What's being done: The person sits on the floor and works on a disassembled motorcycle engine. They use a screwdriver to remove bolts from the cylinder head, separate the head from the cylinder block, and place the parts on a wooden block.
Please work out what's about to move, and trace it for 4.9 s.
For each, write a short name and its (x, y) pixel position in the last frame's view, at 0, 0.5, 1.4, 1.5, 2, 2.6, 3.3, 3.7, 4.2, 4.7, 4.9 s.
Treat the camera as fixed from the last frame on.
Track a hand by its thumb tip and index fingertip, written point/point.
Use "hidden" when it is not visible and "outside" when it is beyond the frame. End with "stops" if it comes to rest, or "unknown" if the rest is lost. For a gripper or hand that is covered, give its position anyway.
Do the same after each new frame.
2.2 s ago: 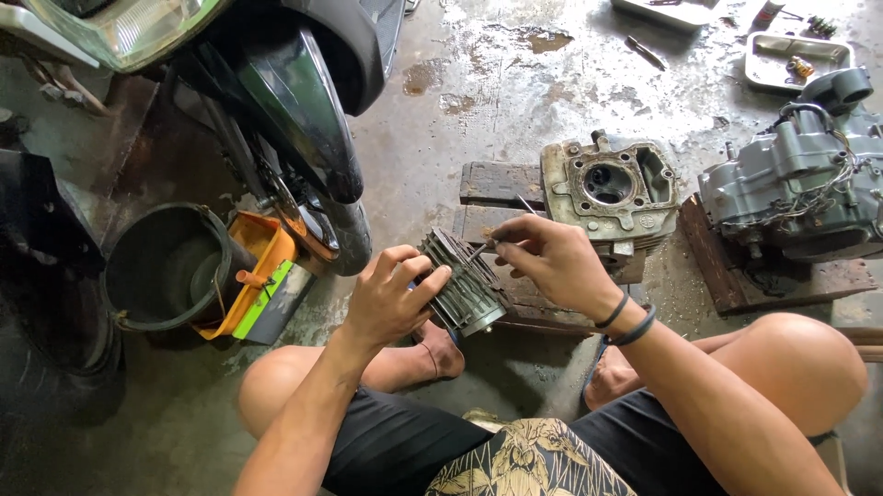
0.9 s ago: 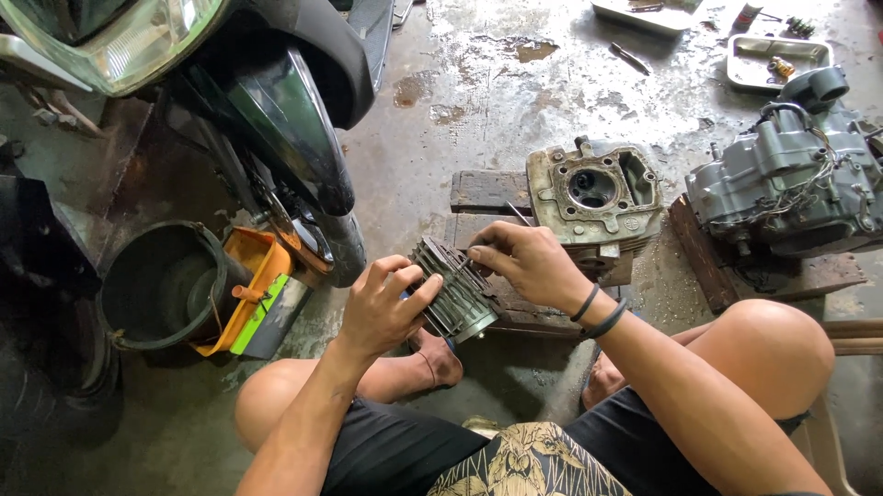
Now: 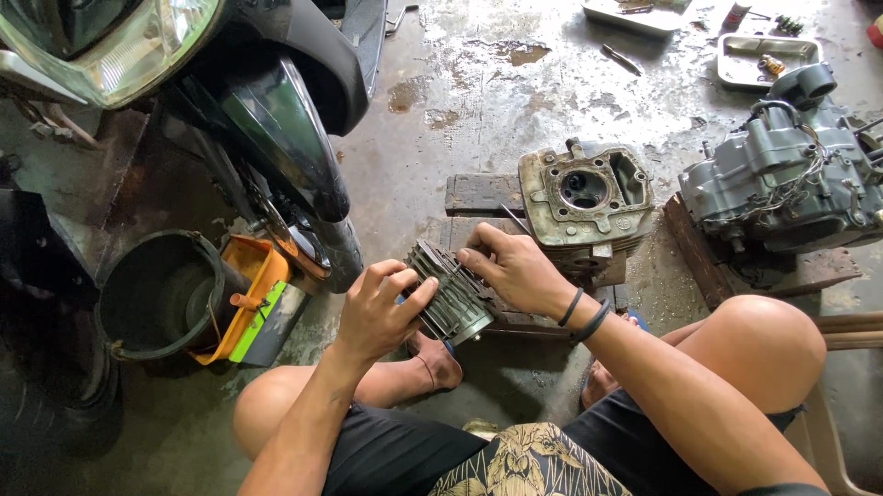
left hand: (435, 311)/(434, 282) (428, 305)/(435, 280) (431, 309)/(435, 280) (431, 308)/(434, 280) (424, 303)/(436, 279) (433, 308)/(435, 280) (437, 308)/(436, 280) (437, 308)/(436, 280) (436, 307)/(435, 280) (418, 315)/(419, 296) (404, 314)/(411, 302)
right hand: (461, 253)/(470, 258) (464, 257)/(467, 250) (465, 251)/(468, 257) (463, 251)/(468, 261) (458, 256)/(466, 259) (464, 253)/(475, 263) (461, 250)/(467, 256) (460, 262)/(463, 260) (468, 258)/(466, 259) (462, 270)/(449, 261) (473, 270)/(467, 255)

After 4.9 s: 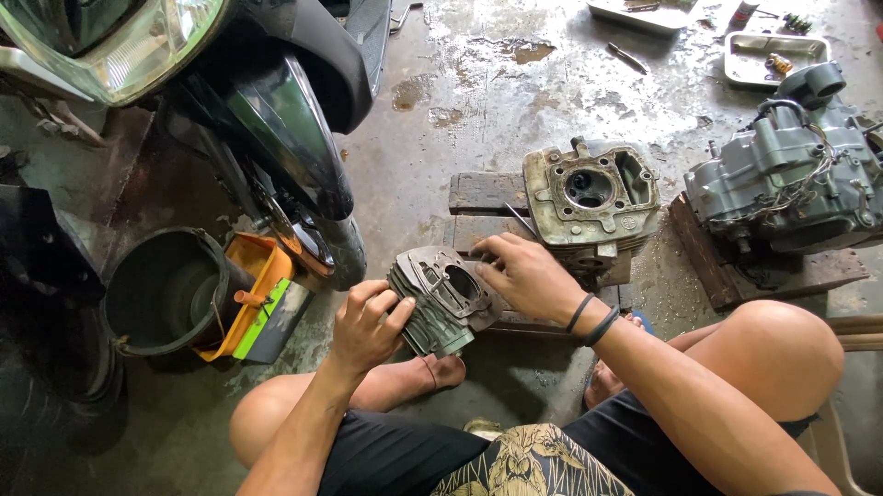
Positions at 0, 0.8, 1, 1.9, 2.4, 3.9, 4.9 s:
finned grey cylinder block: (439, 296) (438, 283) (434, 283) (434, 282) (453, 277) (440, 280) (415, 213)
left hand: (408, 312)/(414, 300) (405, 288)/(384, 256) (399, 292)/(386, 251) (383, 290)/(373, 260) (408, 305)/(388, 248) (404, 300)/(381, 246) (380, 220)/(355, 212)
right hand: (476, 268)/(470, 253) (474, 282)/(484, 276) (471, 284)/(481, 281) (484, 290)/(486, 265) (504, 287)/(508, 268) (485, 292)/(494, 268) (480, 259)/(467, 217)

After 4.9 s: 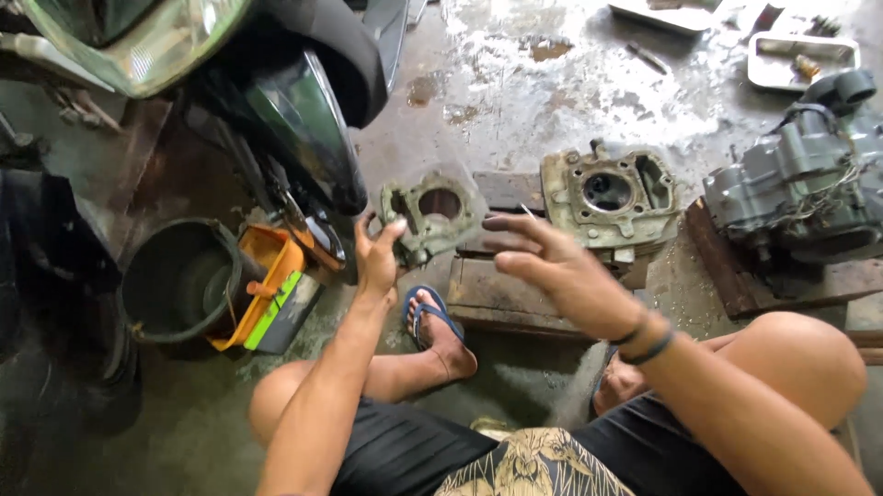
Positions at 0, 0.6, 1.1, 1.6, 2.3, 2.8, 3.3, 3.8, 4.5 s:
finned grey cylinder block: (429, 214) (479, 171) (475, 172) (475, 176) (475, 169) stops
metal T-handle screwdriver: (530, 214) (530, 214) (530, 214) (530, 214) (530, 214) hidden hidden hidden (514, 231)
left hand: (395, 219)/(370, 210) (455, 181)/(434, 175) (456, 190)/(425, 185) (456, 199)/(423, 206) (516, 216)/(515, 226) (522, 257)/(547, 222) (538, 251)/(551, 246) (520, 256)/(532, 262) (539, 258)/(549, 256)
right hand: (495, 265)/(483, 221) (736, 148)/(727, 120) (722, 152)/(713, 132) (724, 155)/(712, 141) (728, 85)/(724, 74) (708, 160)/(705, 138) (679, 155)/(676, 137) (647, 278)/(651, 195) (669, 258)/(668, 201)

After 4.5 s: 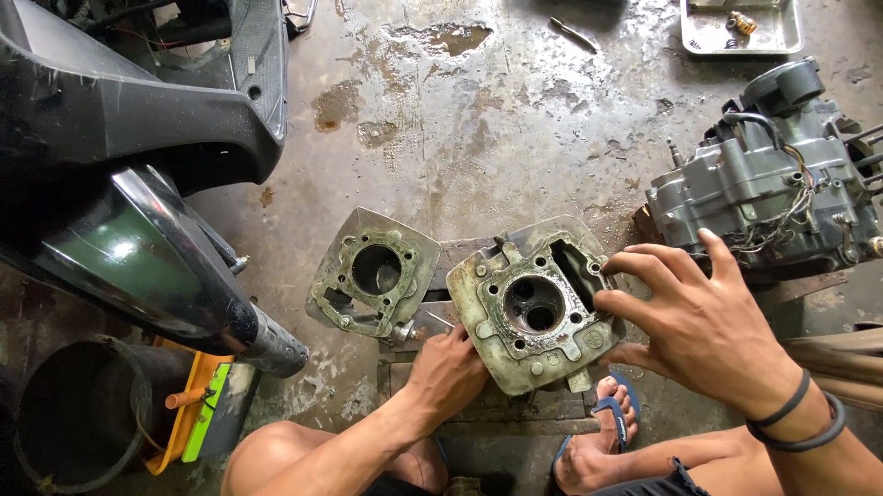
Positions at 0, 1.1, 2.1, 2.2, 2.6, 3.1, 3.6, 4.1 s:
metal T-handle screwdriver: (440, 320) (555, 473) (654, 324) (651, 314) (661, 361) (789, 334) (775, 245) (736, 215)
left hand: (474, 345)/(486, 336) (516, 454)/(512, 447) (558, 402)/(555, 390) (552, 395)/(547, 387) (552, 409)/(542, 391) (521, 394)/(484, 396) (483, 384)/(454, 405) (492, 285)/(487, 282)
right hand: (612, 361)/(600, 300) (633, 356)/(620, 277) (655, 321)/(622, 320) (634, 327)/(617, 317) (574, 400)/(568, 385) (752, 324)/(693, 325) (728, 232)/(694, 223) (689, 213)/(657, 206)

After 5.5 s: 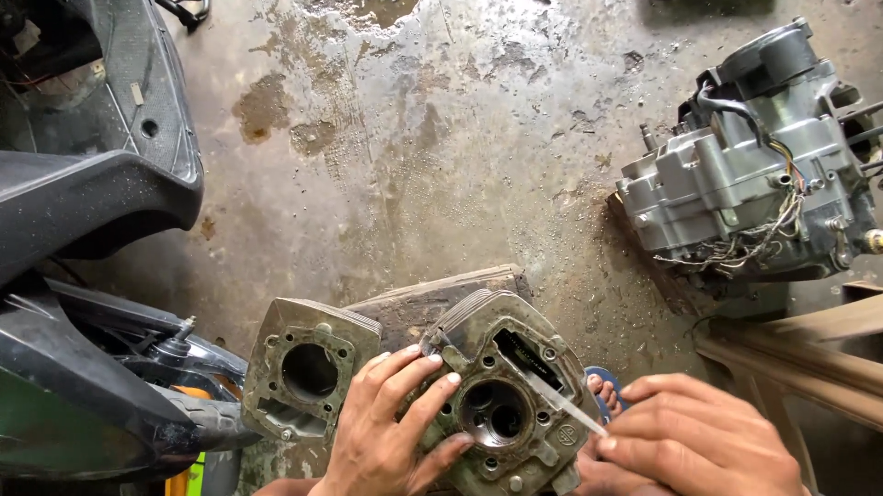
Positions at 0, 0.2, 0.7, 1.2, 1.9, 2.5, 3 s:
metal T-handle screwdriver: (600, 431) (612, 430) (626, 413) (623, 419) (624, 429) stops
right hand: (577, 470)/(600, 452) (581, 444)/(592, 421) (580, 393)/(599, 411) (574, 395)/(609, 417) (558, 394)/(609, 410) (563, 398)/(615, 413) (559, 400)/(606, 414)

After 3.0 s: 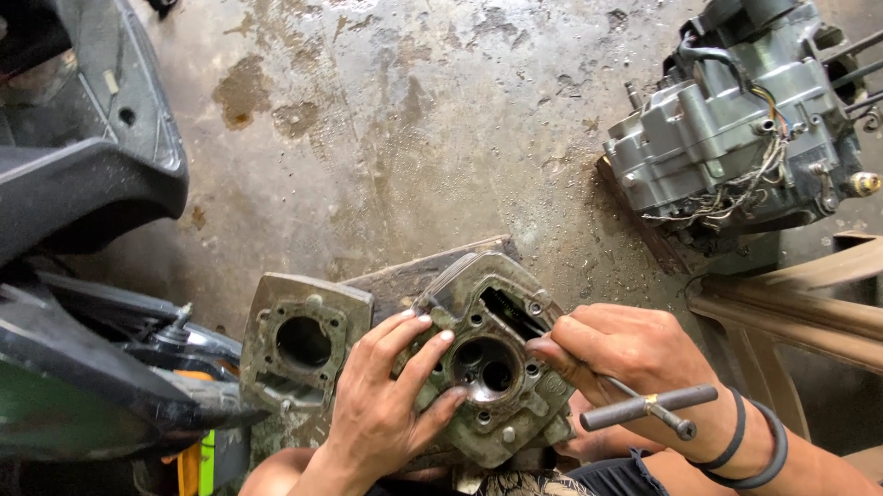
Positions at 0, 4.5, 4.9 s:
metal T-handle screwdriver: (607, 378) (463, 227) (518, 326)
left hand: (464, 391)/(446, 335) outside (325, 488)/(292, 448)
right hand: (544, 354)/(591, 365) (482, 233)/(477, 233) (486, 328)/(473, 295)

